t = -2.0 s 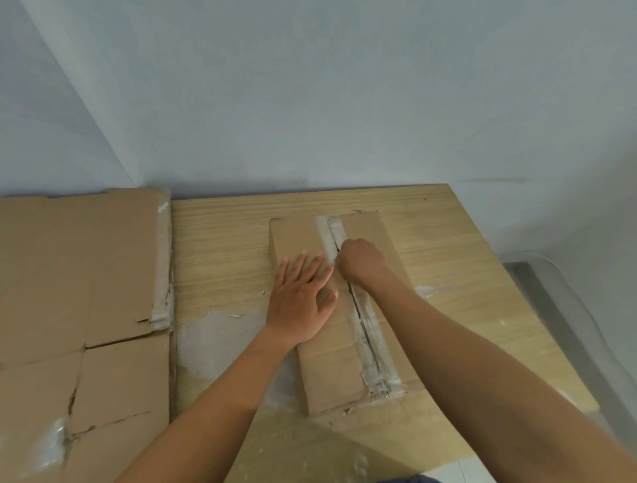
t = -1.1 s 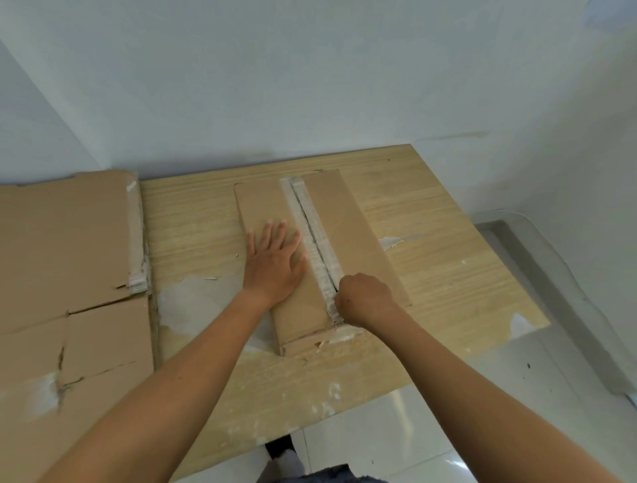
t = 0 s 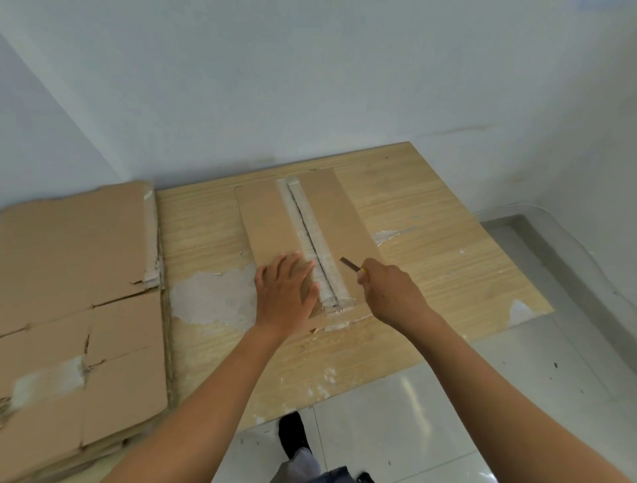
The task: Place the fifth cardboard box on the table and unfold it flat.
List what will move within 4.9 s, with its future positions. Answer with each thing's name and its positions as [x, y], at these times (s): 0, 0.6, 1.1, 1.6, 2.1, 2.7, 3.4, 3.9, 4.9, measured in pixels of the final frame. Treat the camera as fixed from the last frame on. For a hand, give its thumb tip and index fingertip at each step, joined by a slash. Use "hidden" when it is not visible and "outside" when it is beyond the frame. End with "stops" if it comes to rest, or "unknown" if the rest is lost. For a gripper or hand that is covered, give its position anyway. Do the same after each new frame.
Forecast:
taped brown cardboard box with printed interior: [311, 247] [305, 242] [303, 224] [294, 228] [303, 229] [316, 224] stops
yellow utility knife: [356, 268] [352, 254] [360, 222] [360, 228] [357, 207] [394, 195] [388, 200] [384, 204] [408, 233]
left hand: [315, 282]/[311, 263] [305, 219]/[302, 196] [298, 197]/[283, 170] [276, 207]/[244, 193] [281, 240]/[245, 228] [367, 222]/[339, 204] [362, 225]/[337, 208] [359, 224]/[340, 208] [357, 223]/[340, 210]
right hand: [364, 267]/[367, 275] [353, 262]/[353, 252] [361, 225]/[363, 221] [357, 221]/[360, 210] [357, 206]/[351, 195] [397, 192]/[392, 202] [389, 201]/[386, 211] [388, 203]/[388, 216] [407, 229]/[404, 241]

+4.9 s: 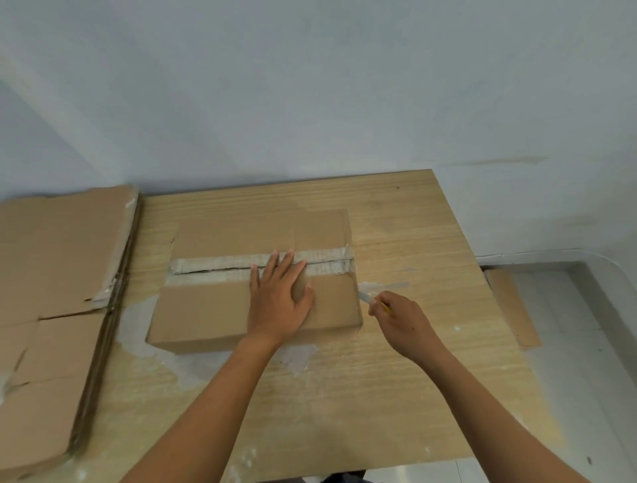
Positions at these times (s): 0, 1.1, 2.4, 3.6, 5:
taped brown cardboard box with printed interior: [259, 276] [258, 252] [297, 266] [275, 255] [275, 260]
yellow utility knife: [376, 304] [314, 221] [321, 219] [348, 224] [375, 248]
left hand: [311, 284]/[304, 258] [249, 233]/[243, 201] [250, 249]/[241, 253] [234, 236]/[200, 221] [337, 283]/[326, 254]
right hand: [375, 299]/[370, 314] [327, 226]/[325, 215] [331, 226]/[329, 211] [355, 233]/[353, 219] [377, 248]/[365, 260]

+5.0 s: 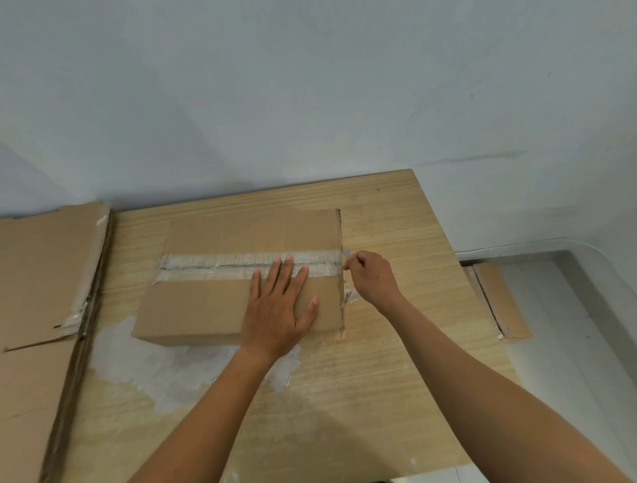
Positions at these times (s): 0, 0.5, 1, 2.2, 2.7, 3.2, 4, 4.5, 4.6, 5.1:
taped brown cardboard box with printed interior: [249, 276] [245, 275] [245, 275] [247, 276] [247, 277] [249, 289] [220, 327] [206, 332] [209, 330] [210, 329]
yellow utility knife: [349, 259] [348, 266] [355, 298] [399, 323] [399, 316] stops
left hand: [313, 297]/[302, 265] [305, 291]/[301, 265] [303, 291]/[301, 262] [306, 294]/[300, 261] [299, 301]/[286, 267] [271, 321]/[253, 282] [202, 303]/[210, 273] [174, 346]/[194, 301] [174, 346]/[198, 302] [176, 342]/[199, 301]
right hand: [354, 257]/[343, 269] [351, 269]/[352, 286] [359, 294]/[355, 314] [384, 283]/[390, 288] [291, 236]/[289, 211] [295, 262]/[294, 227] [247, 351]/[290, 314] [211, 324]/[249, 285] [207, 319]/[251, 278] [213, 298]/[248, 265]

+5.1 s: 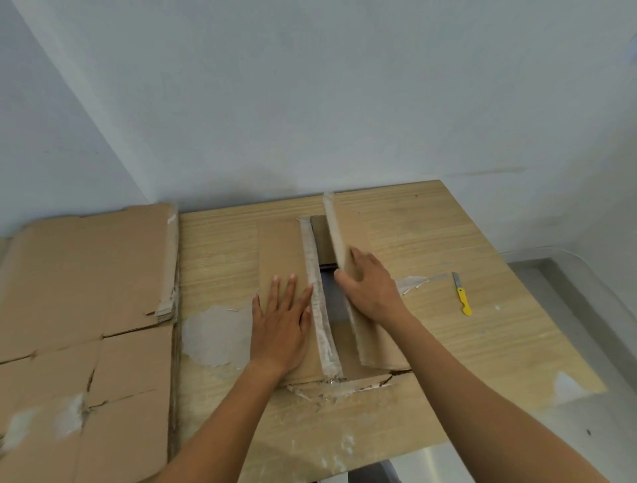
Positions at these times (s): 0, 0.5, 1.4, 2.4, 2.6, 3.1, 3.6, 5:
taped brown cardboard box with printed interior: [328, 299] [334, 296] [326, 299] [322, 301] [322, 300] [319, 297] [318, 289] [324, 287]
left hand: [307, 308]/[309, 278] [331, 288]/[303, 255] [227, 295]/[202, 251] [281, 285]/[267, 251] [282, 266]/[280, 232] [281, 232]/[287, 221] [270, 201]/[271, 167] [287, 319]/[272, 289]
right hand: [335, 269]/[352, 245] [347, 264]/[361, 244] [429, 248]/[424, 247] [362, 265]/[376, 233] [361, 262]/[375, 231] [357, 253]/[373, 235] [359, 259]/[371, 245] [335, 305]/[338, 302]

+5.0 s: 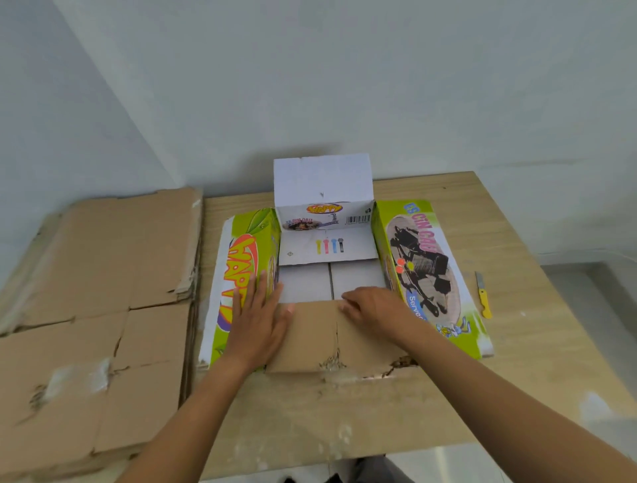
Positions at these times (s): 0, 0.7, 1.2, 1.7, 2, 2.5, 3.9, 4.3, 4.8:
taped brown cardboard box with printed interior: [331, 279] [323, 315] [320, 331] [317, 317] [333, 317] [365, 317] [369, 266] [359, 269] [335, 275]
left hand: [291, 308]/[281, 277] [264, 323]/[255, 287] [240, 322]/[209, 294] [228, 298]/[231, 250] [255, 282]/[257, 235] [298, 280]/[300, 221] [367, 230]/[353, 197] [361, 235]/[350, 199] [322, 224]/[332, 198]
right hand: [342, 298]/[346, 295] [337, 391]/[346, 392] [323, 452]/[344, 377] [326, 418]/[346, 364] [340, 401]/[345, 343] [298, 215]/[298, 174] [446, 184]/[437, 177] [409, 210]/[414, 203] [345, 212]/[353, 185]

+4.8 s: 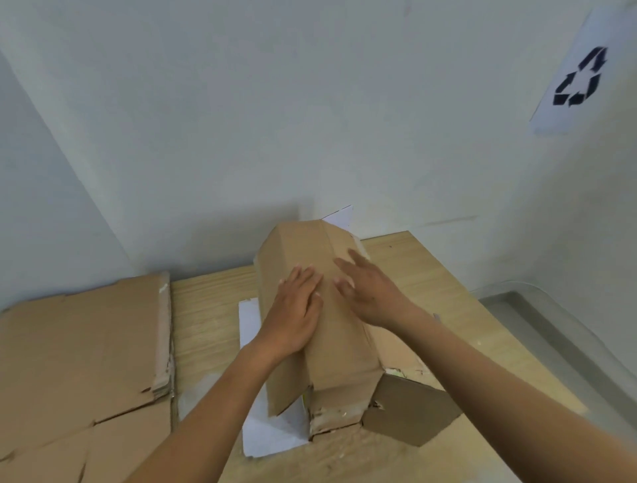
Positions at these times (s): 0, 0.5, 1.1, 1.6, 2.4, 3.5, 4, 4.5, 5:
taped brown cardboard box with printed interior: [333, 334] [313, 333] [306, 332] [325, 329] [322, 327] [301, 315] [303, 324] [306, 330] [306, 336]
left hand: [316, 289]/[319, 266] [293, 301]/[272, 286] [240, 298]/[219, 272] [294, 245]/[285, 212] [283, 263]/[294, 245] [239, 228]/[240, 218] [230, 253]/[224, 232] [287, 340]/[312, 319] [270, 359]/[270, 349]
right hand: [335, 276]/[335, 253] [310, 297]/[312, 271] [314, 296]/[315, 271] [327, 288]/[328, 270] [313, 284]/[324, 256] [305, 288]/[315, 256] [308, 291]/[317, 259] [308, 293]/[318, 263] [311, 294]/[320, 264]

